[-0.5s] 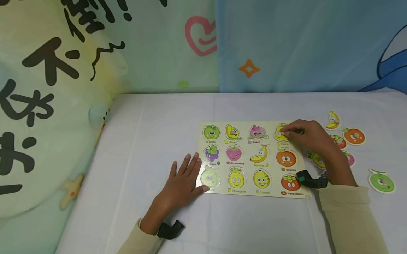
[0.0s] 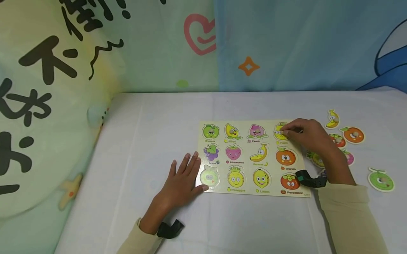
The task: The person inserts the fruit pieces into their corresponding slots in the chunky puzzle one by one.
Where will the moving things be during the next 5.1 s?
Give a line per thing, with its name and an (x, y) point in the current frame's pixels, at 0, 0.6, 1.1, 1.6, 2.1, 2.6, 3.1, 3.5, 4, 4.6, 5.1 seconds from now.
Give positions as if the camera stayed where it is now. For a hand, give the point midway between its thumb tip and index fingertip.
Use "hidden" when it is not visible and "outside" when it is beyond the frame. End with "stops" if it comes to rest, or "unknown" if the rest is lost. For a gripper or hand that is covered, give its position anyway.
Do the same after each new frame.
purple grape puzzle piece: hidden (328, 179) (328, 179) (328, 179) (327, 179) (328, 176) (312, 162) (299, 150) (279, 145) (246, 142) (221, 148)
right hand: (288, 130) (302, 130) (318, 150) (332, 168) (333, 175) (333, 174) (318, 159) (306, 150) (286, 144) (254, 143) (229, 147)

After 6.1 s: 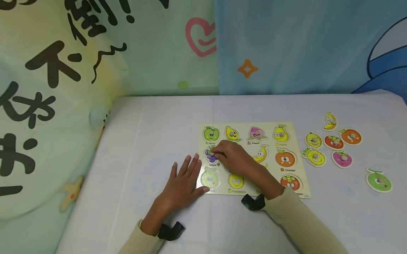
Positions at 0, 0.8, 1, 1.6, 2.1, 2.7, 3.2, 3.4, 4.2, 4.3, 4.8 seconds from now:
pink strawberry puzzle piece: (342, 159) (342, 159) (342, 159) (342, 159) (342, 159) (341, 158) (337, 147) (330, 143) (274, 140) (268, 141) (245, 147)
right hand: (221, 152) (240, 154) (252, 149) (299, 135) (338, 147) (344, 157) (341, 147) (334, 141) (278, 139) (274, 140) (252, 147)

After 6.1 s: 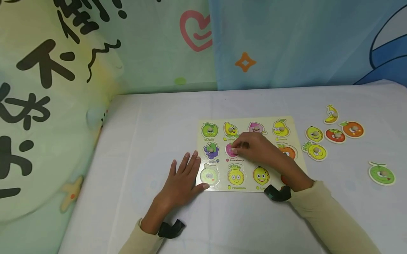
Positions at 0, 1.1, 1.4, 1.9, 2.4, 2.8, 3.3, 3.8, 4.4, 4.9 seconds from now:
yellow banana puzzle piece: (333, 114) (333, 114) (333, 114) (333, 114) (333, 114) (333, 114) (326, 118) (317, 124) (311, 121) (279, 141)
right hand: (240, 148) (240, 149) (247, 146) (266, 142) (319, 119) (333, 114) (332, 120) (325, 124) (318, 121) (286, 139)

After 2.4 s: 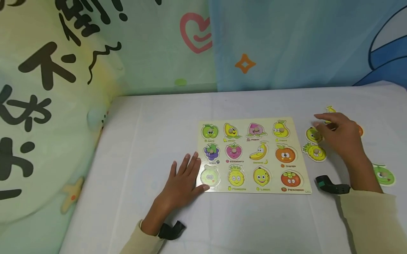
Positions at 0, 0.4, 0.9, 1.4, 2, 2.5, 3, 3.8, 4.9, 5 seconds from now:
yellow banana puzzle piece: (331, 111) (331, 111) (325, 119) (317, 125) (311, 122) (278, 142) (259, 153) stops
right hand: (319, 120) (333, 115) (332, 121) (325, 125) (318, 122) (285, 140) (268, 153) (269, 149) (355, 130) (357, 131)

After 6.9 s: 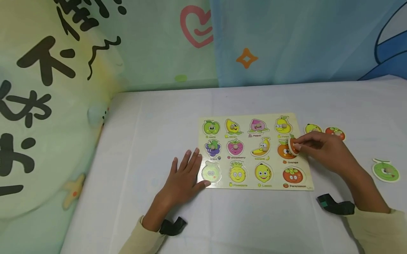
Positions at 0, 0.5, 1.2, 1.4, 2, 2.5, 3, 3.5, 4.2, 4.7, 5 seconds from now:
orange fruit puzzle piece: (294, 145) (287, 150) stops
green melon puzzle piece: (385, 171) (385, 171) (385, 171) (385, 171) (385, 171) (382, 173) (368, 153) (303, 149) (242, 160) (218, 167) (212, 173)
right hand: (300, 145) (293, 148) (309, 149) (332, 148) (391, 156) (388, 163) (372, 149) (310, 146) (250, 160) (226, 167) (220, 171)

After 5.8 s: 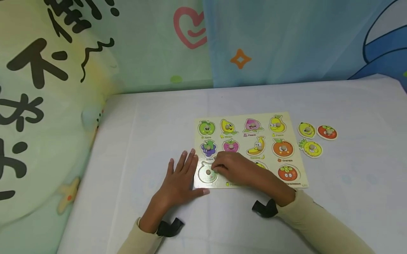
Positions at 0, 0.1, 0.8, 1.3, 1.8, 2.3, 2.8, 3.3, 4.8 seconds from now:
yellow pineapple puzzle piece: (312, 148) (312, 148) (310, 148) (309, 148) (307, 149) (303, 151) (278, 153) (253, 161) (234, 172)
right hand: (221, 168) (224, 166) (278, 145) (315, 147) (313, 147) (308, 149) (285, 153) (260, 162) (242, 170)

